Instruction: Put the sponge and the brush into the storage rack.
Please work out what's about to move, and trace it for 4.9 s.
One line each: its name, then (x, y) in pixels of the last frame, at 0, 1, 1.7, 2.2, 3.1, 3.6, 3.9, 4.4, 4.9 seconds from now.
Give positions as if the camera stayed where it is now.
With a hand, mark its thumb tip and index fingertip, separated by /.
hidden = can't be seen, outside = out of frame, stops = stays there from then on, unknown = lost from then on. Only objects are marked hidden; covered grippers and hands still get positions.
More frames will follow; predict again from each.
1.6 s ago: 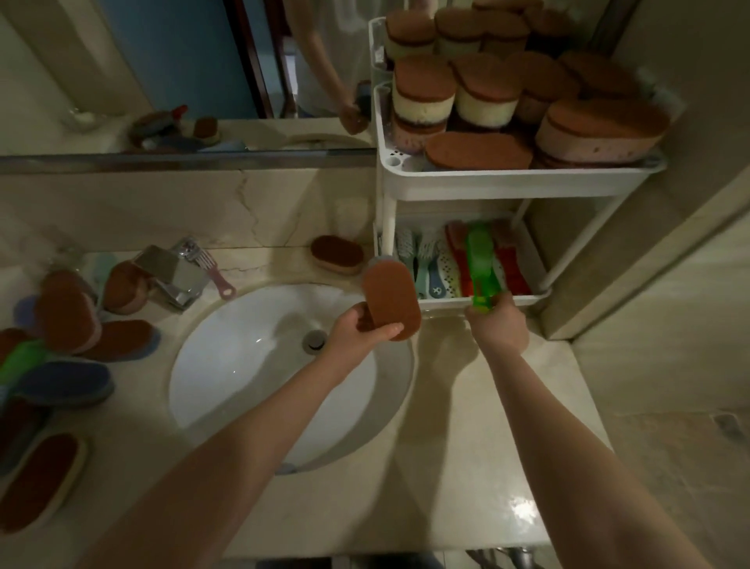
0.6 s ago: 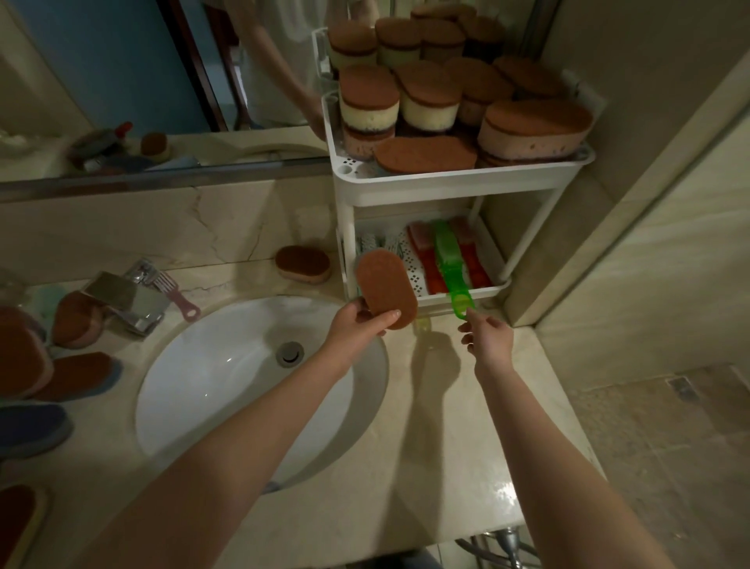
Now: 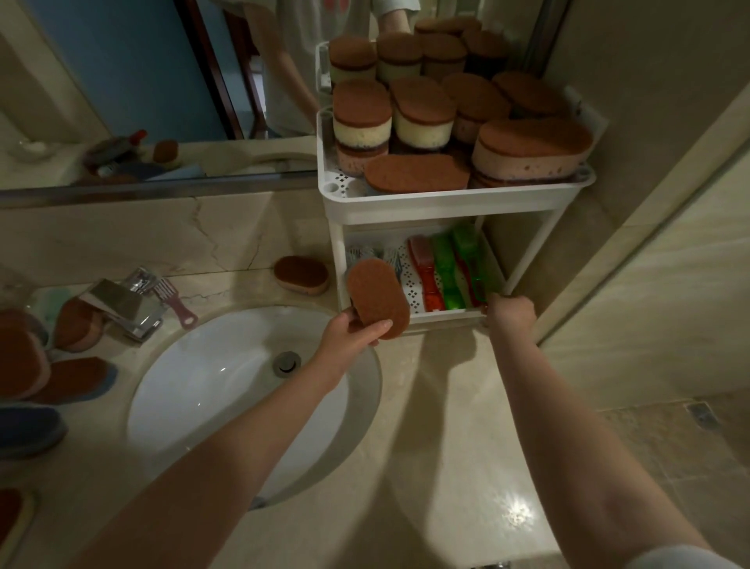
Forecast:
blue sponge with brown top: (377, 297) (450, 210) (420, 150) (411, 153) hidden hidden hidden hidden (421, 157)
blue sponge with brown top: outside outside outside outside outside outside outside (10, 369) (142, 255)
blue sponge with dark scouring side: (29, 431) (29, 431) (29, 431) (29, 431) (29, 431) outside (13, 427) outside (137, 265)
left hand: (388, 322)/(381, 311) (407, 222)/(414, 205) (390, 123)/(367, 146) (371, 108)/(357, 139) outside outside outside outside (49, 278)/(37, 238)
right hand: (490, 292)/(494, 304) (523, 153)/(505, 143) (451, 118)/(483, 119) (443, 132)/(460, 139) (32, 349)/(46, 343) outside/(18, 404) (10, 460)/(38, 404) outside (92, 281)/(114, 220)

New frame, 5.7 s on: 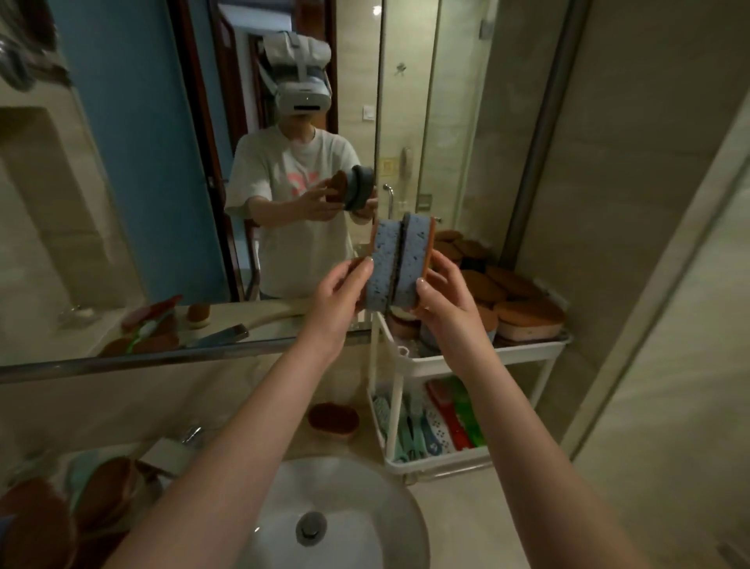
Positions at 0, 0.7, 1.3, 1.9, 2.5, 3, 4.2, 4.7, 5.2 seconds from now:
blue sponge with brown top: (383, 265) (471, 256) (461, 264) (483, 272) stops
blue sponge with dark scouring side: (415, 260) (533, 256) (515, 272) stops
yellow sponge with brown top: hidden hidden hidden hidden hidden hidden outside outside (45, 530)
left hand: (372, 264)/(380, 262) (476, 258)/(452, 245) (474, 257)/(446, 252) (510, 253)/(481, 269) (432, 269)/(426, 277) (183, 399)/(186, 397) outside outside outside
right hand: (414, 281)/(421, 252) (538, 272)/(554, 250) (517, 281)/(532, 262) (530, 287)/(524, 289) (472, 285)/(465, 285) (235, 390)/(236, 384) outside outside outside/(48, 532)

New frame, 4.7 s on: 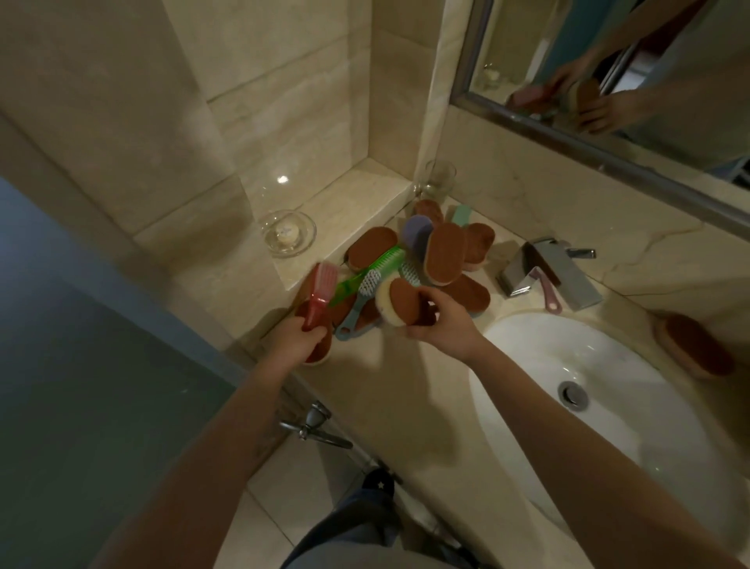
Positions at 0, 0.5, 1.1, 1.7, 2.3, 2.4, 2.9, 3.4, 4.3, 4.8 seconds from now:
red brush: (319, 300) (444, 221) outside outside outside outside outside outside outside outside
yellow sponge with brown top: (402, 302) (498, 256) outside outside outside outside stops
left hand: (324, 328)/(318, 329) (442, 254)/(440, 260) outside outside outside outside outside outside outside outside
right hand: (400, 332)/(410, 293) (499, 272)/(520, 263) outside outside outside outside outside outside outside outside

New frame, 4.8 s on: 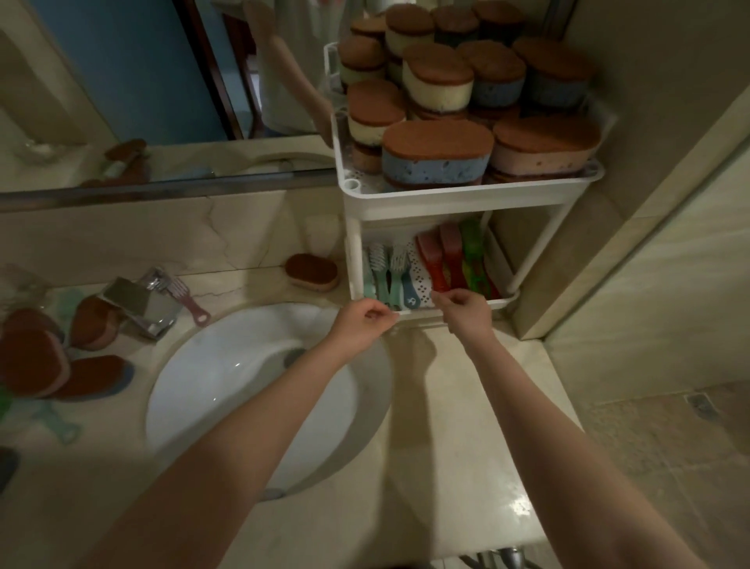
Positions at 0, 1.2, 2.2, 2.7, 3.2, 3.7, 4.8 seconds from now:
pink sponge with brown top: (33, 361) (31, 350) (115, 278) (99, 273) (207, 168) (362, 25) (380, 76)
blue sponge with brown top: (94, 378) hidden (109, 372) (46, 328) (175, 189) (277, 114) (324, 131)
left hand: (397, 316)/(393, 316) outside (101, 389)/(101, 355) (43, 313)/(31, 318) (154, 149)/(160, 173) (270, 52)/(260, 98) (292, 67)/(305, 96)
right hand: (430, 291)/(435, 307) outside/(33, 335) (67, 299)/(103, 263) (54, 290)/(94, 257) (172, 184)/(211, 161) (330, 38)/(378, 27) (341, 68)/(345, 70)

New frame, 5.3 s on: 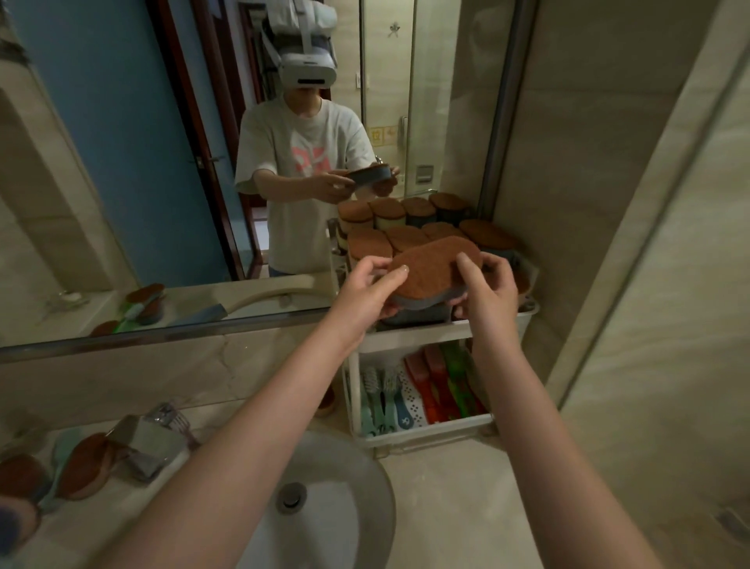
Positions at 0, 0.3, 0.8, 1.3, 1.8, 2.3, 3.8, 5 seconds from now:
blue sponge with brown top: (434, 272) (491, 256) (486, 271) (493, 269) stops
blue-gray brush with white bristles: outside outside outside outside outside hidden outside (304, 417)
mint green brush: outside outside outside outside outside outside outside (383, 416)
left hand: (403, 263)/(400, 263) (427, 266)/(425, 263) (426, 284)/(426, 284) (402, 279)/(407, 279) (159, 384)/(169, 380) outside outside (301, 452)/(304, 450)
right hand: (463, 253)/(468, 253) (525, 232)/(542, 244) (521, 252)/(538, 264) (479, 267)/(491, 275) (202, 377)/(206, 381) outside outside (384, 464)/(381, 460)

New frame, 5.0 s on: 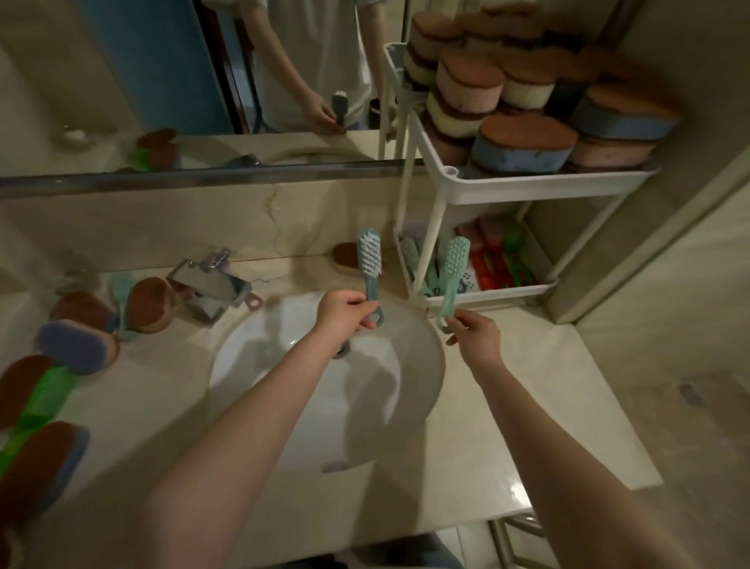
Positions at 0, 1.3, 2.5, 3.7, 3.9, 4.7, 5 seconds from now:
blue-gray brush with white bristles: (371, 272) (465, 280) (483, 257) hidden hidden hidden hidden
mint green brush: (452, 277) (473, 253) (458, 257) hidden hidden hidden hidden
blue sponge with brown top: (42, 469) (42, 469) (42, 469) (42, 469) (42, 469) (55, 441) (76, 384)
left hand: (374, 303)/(375, 302) (443, 313)/(440, 314) (431, 281)/(416, 275) (62, 436)/(55, 444) outside (4, 520)/outside (38, 429)/outside
right hand: (449, 320)/(444, 317) (467, 285)/(462, 281) (485, 286)/(488, 286) (133, 397)/(137, 376) (57, 455)/(32, 426) (45, 466)/(64, 418) (49, 398)/(81, 370)

